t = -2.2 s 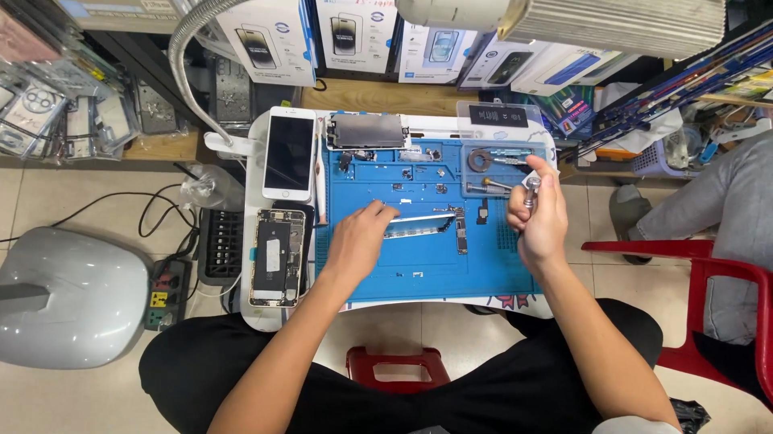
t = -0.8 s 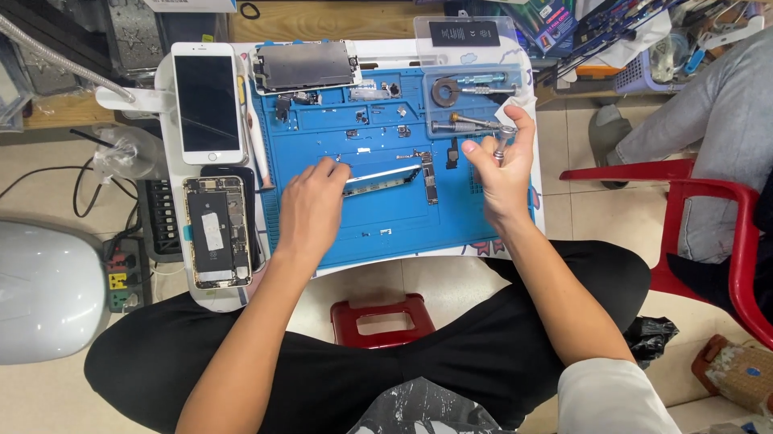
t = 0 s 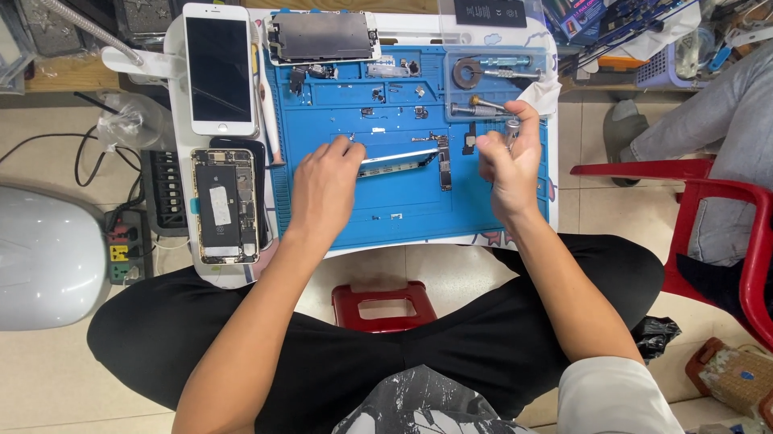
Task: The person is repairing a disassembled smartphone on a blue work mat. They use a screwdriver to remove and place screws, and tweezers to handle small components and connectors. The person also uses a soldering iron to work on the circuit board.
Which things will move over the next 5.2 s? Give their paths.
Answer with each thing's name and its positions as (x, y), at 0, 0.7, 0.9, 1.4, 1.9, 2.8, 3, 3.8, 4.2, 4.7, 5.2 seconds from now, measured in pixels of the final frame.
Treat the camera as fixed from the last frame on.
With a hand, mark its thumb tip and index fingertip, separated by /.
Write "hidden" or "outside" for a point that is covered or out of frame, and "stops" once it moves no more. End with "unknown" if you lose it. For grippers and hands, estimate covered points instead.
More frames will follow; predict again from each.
silver precision screwdriver: (511, 133) (510, 136) (482, 146) (418, 174) (424, 155) (415, 158) (414, 160) hidden hidden hidden hidden
left hand: (346, 167)/(357, 165) (347, 170)/(358, 164) (351, 174)/(358, 161) (362, 174)/(358, 159) (361, 174)/(356, 164) (363, 173)/(356, 159) (365, 174)/(355, 161) (359, 172)/(354, 158) (356, 170)/(353, 161) (366, 171)/(355, 154) (359, 173)/(352, 148)
right hand: (478, 134)/(505, 106) (475, 135)/(506, 105) (492, 126)/(472, 125) (404, 177)/(412, 170) (410, 148)/(413, 152) (403, 154)/(409, 159) (401, 154)/(412, 158) (392, 149)/(379, 140) (392, 158)/(379, 148) (398, 147)/(385, 143) (397, 146)/(393, 144)

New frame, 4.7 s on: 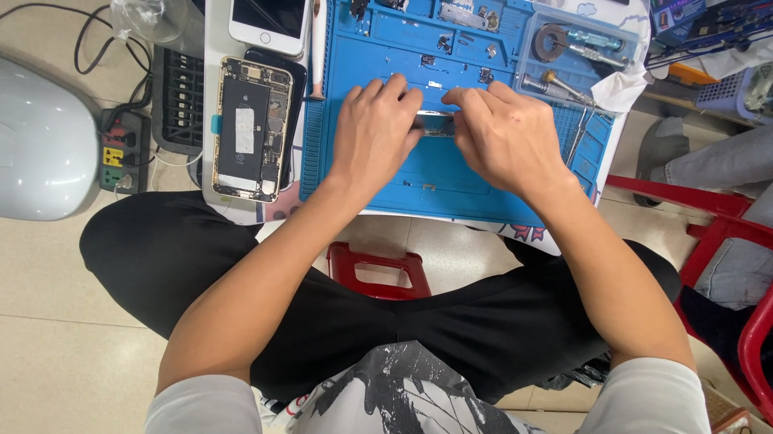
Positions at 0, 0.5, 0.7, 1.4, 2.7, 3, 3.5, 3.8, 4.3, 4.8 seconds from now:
silver phone housing: (432, 123) (430, 124) (441, 119) (445, 123) (449, 125) stops
left hand: (416, 127)/(411, 106) (409, 128)/(411, 98) (428, 127)/(432, 106) (430, 117)/(434, 107) (423, 109)/(434, 111) (423, 107)/(435, 111) (420, 110)/(432, 112) (419, 110)/(431, 111) (418, 111)/(433, 108) (428, 131)/(437, 111)
right hand: (468, 108)/(454, 100) (468, 107)/(462, 104) (463, 105)/(458, 98) (465, 108)/(458, 92) (477, 112)/(459, 97) (482, 115)/(461, 98) (476, 127)/(452, 108) (473, 126)/(452, 105) (468, 124)/(453, 100) (462, 121)/(454, 101)

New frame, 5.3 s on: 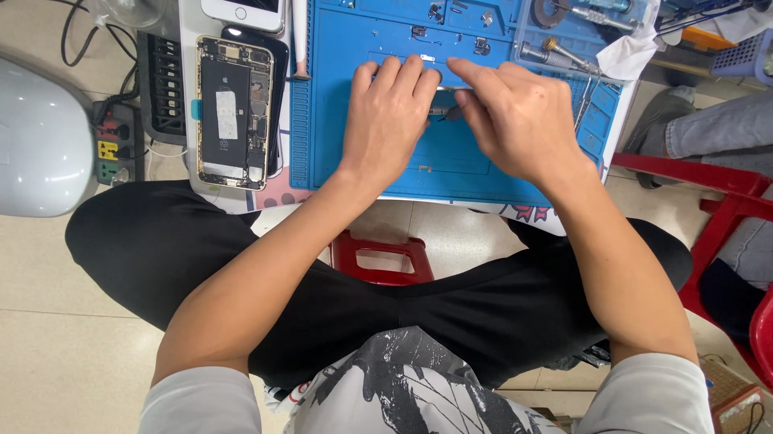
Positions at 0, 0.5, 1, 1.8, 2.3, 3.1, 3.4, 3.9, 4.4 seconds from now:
silver precision screwdriver: (454, 113) (624, 23) (610, 24) (607, 15) (590, 40) stops
curved metal tweezers: (583, 108) (583, 108) (583, 108) (583, 108) (583, 108) (589, 129) (523, 140) (474, 131) (465, 126)
left hand: (415, 97)/(427, 81) (424, 115)/(431, 77) (409, 90)/(432, 77) (403, 92)/(432, 78) (426, 108)/(429, 77) (412, 100)/(432, 77) stops
right hand: (465, 89)/(454, 66) outside (626, 30)/(624, 12) (634, 19)/(631, 8) (610, 53)/(610, 40) (581, 151)/(587, 118) (504, 128)/(492, 158) (458, 129)/(458, 124) (447, 119)/(444, 118)

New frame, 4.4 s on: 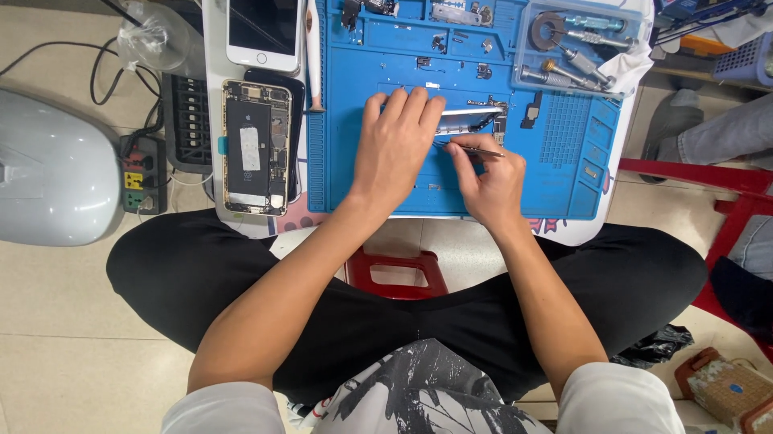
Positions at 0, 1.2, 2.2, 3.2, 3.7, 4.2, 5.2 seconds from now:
silver phone housing: (443, 122) (444, 122) (445, 123) (445, 133) (429, 132) stops
curved metal tweezers: (471, 149) (473, 149) (475, 149) (536, 155) outside (413, 17) (406, 15)
left hand: (420, 122)/(436, 104) (410, 122)/(433, 105) (406, 126)/(434, 107) (425, 132)/(433, 130) (415, 129)/(430, 133) (427, 139)/(432, 140) (415, 136)/(429, 142)
right hand: (454, 143)/(451, 143) (454, 146)/(452, 144) (454, 147)/(453, 145) (504, 149)/(497, 154) outside/(390, 12) (382, 18)/(385, 29) (379, 20)/(388, 22)

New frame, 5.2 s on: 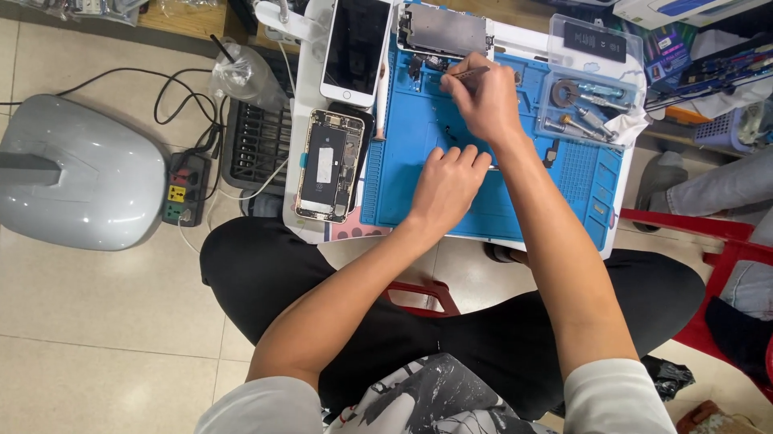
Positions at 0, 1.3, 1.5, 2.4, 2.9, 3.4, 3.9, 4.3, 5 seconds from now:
silver phone housing: (476, 166) (476, 167) (477, 167) (486, 170) (490, 158) (488, 157) (490, 158) (492, 157) (486, 153)
silver precision screwdriver: (592, 119) (592, 119) (592, 119) (592, 119) (592, 119) (592, 119) (604, 115) (602, 132) (504, 159)
curved metal tweezers: (465, 75) (467, 75) (467, 75) (664, 150) (609, 164) (598, 168) stops
left hand: (460, 167)/(473, 172) (459, 167)/(472, 173) (460, 164)/(472, 172) (474, 166)/(476, 167) (473, 165)/(495, 139) (475, 163)/(492, 142) (472, 149)/(490, 140) stops
right hand: (445, 77)/(450, 79) (448, 78)/(451, 77) (446, 77)/(450, 79) (633, 148)/(663, 122) (605, 161)/(598, 152) (614, 165)/(611, 141) (603, 115)/(612, 109) (590, 130)/(593, 125) (499, 154)/(500, 158)

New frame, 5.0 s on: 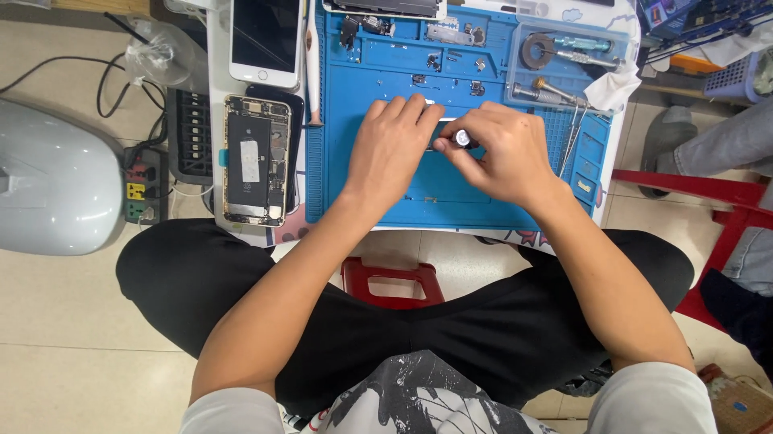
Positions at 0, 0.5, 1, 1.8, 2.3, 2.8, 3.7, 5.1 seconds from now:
left hand: (418, 128)/(434, 113) (415, 128)/(435, 109) (415, 126)/(435, 110) (417, 129)/(434, 114) (421, 129)/(435, 113) (420, 127)/(434, 115) (422, 129)/(435, 115) (410, 146)/(431, 117)
right hand: (445, 135)/(447, 140) (447, 132)/(448, 136) (447, 131)/(446, 133) (450, 129)/(450, 132) (448, 130)/(448, 133) (448, 131)/(449, 133) (444, 133)/(447, 133) (435, 115)/(438, 112)

